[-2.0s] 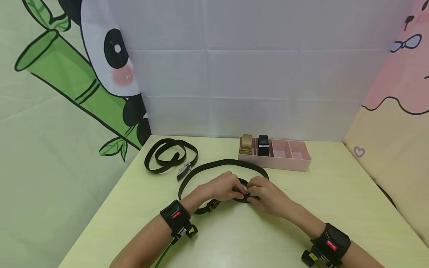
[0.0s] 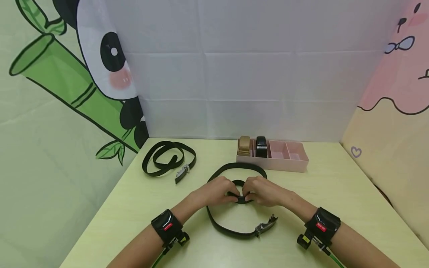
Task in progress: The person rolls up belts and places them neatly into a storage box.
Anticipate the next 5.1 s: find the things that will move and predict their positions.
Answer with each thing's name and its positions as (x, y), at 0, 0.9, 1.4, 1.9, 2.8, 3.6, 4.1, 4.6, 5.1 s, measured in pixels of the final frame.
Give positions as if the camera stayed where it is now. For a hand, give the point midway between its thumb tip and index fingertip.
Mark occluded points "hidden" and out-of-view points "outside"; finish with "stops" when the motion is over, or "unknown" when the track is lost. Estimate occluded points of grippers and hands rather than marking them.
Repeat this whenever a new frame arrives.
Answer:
black belt with dark metal buckle: (237, 195) (238, 197) (241, 200) (240, 204) (241, 207) (256, 213) (256, 213) (258, 212) (258, 209)
left hand: (232, 200) (230, 200) (223, 203) (219, 207) (221, 210) (218, 210) (219, 214) (220, 215) (225, 217)
right hand: (238, 199) (237, 236) (276, 218) (296, 206) (247, 225) (286, 214) (285, 213) (301, 181) (281, 180)

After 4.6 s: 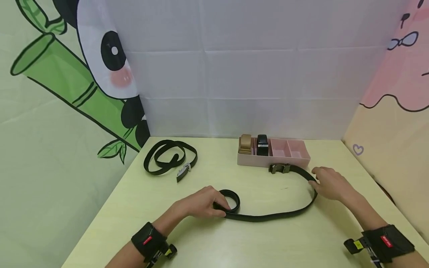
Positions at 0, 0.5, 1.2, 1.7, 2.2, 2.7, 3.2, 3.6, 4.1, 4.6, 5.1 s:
black belt with dark metal buckle: (260, 211) (260, 207) (244, 206) (245, 205) (242, 200) (240, 195) (240, 195) (241, 195) (237, 196) (236, 197) (239, 201)
left hand: (221, 213) (226, 216) (229, 216) (230, 216) (236, 213) (239, 207) (237, 206) (237, 206) (215, 203) (216, 225) (226, 208)
right hand: (303, 179) (282, 179) (228, 178) (265, 192) (243, 182) (242, 205) (239, 207) (239, 207) (240, 206) (239, 205) (237, 204)

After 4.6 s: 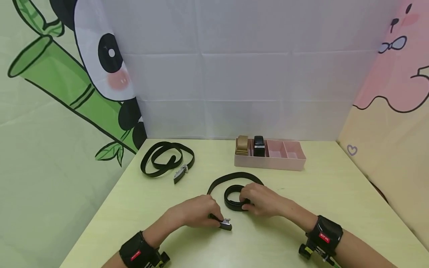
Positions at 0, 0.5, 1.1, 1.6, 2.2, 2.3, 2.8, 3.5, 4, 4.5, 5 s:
black belt with dark metal buckle: (233, 197) (236, 202) (233, 201) (229, 202) (229, 202) (230, 202) (233, 203) (229, 205) (231, 207) stops
left hand: (213, 226) (224, 208) (219, 179) (195, 195) (213, 181) (221, 177) (239, 179) (230, 183) (225, 186) (224, 190) (224, 190)
right hand: (236, 206) (234, 204) (234, 204) (242, 203) (241, 201) (241, 201) (242, 201) (241, 199) (239, 199) (238, 200) (245, 218)

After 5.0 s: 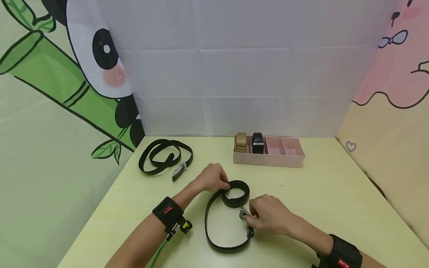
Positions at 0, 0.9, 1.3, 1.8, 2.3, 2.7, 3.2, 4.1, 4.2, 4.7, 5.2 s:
black belt with dark metal buckle: (231, 205) (236, 205) (235, 207) (235, 207) (236, 210) (236, 211) (237, 208) (238, 211) (238, 211) (238, 210) (237, 207)
left hand: (223, 187) (215, 194) (215, 194) (217, 195) (222, 201) (222, 201) (223, 203) (227, 200) (227, 200) (230, 192) (226, 195)
right hand: (244, 216) (273, 183) (269, 202) (271, 197) (257, 186) (259, 210) (255, 200) (238, 199) stops

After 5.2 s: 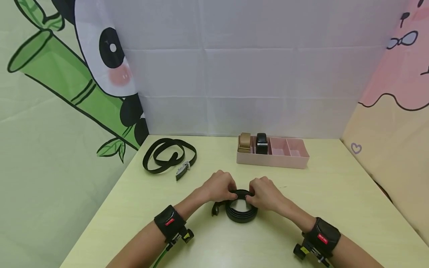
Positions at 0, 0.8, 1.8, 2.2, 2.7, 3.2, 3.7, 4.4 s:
black belt with dark metal buckle: (240, 207) (243, 206) (251, 178) (251, 180) (251, 180) (251, 173) (272, 146) (283, 138)
left hand: (229, 195) (231, 195) (236, 176) (240, 179) (241, 179) (243, 169) (264, 146) (274, 137)
right hand: (243, 198) (240, 193) (252, 162) (252, 161) (251, 162) (254, 160) (270, 145) (280, 141)

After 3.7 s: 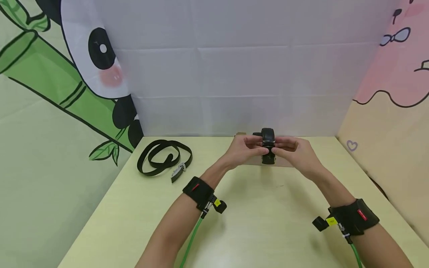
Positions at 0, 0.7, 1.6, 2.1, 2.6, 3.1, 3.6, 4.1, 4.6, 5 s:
black belt with dark metal buckle: (268, 146) (279, 137) (278, 144) (278, 146) stops
black belt with silver buckle: (164, 159) (164, 159) (164, 159) (164, 159) (164, 159) (165, 157) (175, 159) (215, 171) (228, 183) (233, 182)
left hand: (259, 146) (270, 137) (270, 150) (265, 151) (203, 152) (160, 160) (168, 173) (191, 187) (191, 199) (185, 198)
right hand: (266, 145) (276, 140) (273, 145) (278, 147) (230, 170) (181, 168) (187, 176) (239, 194) (277, 200) (284, 203)

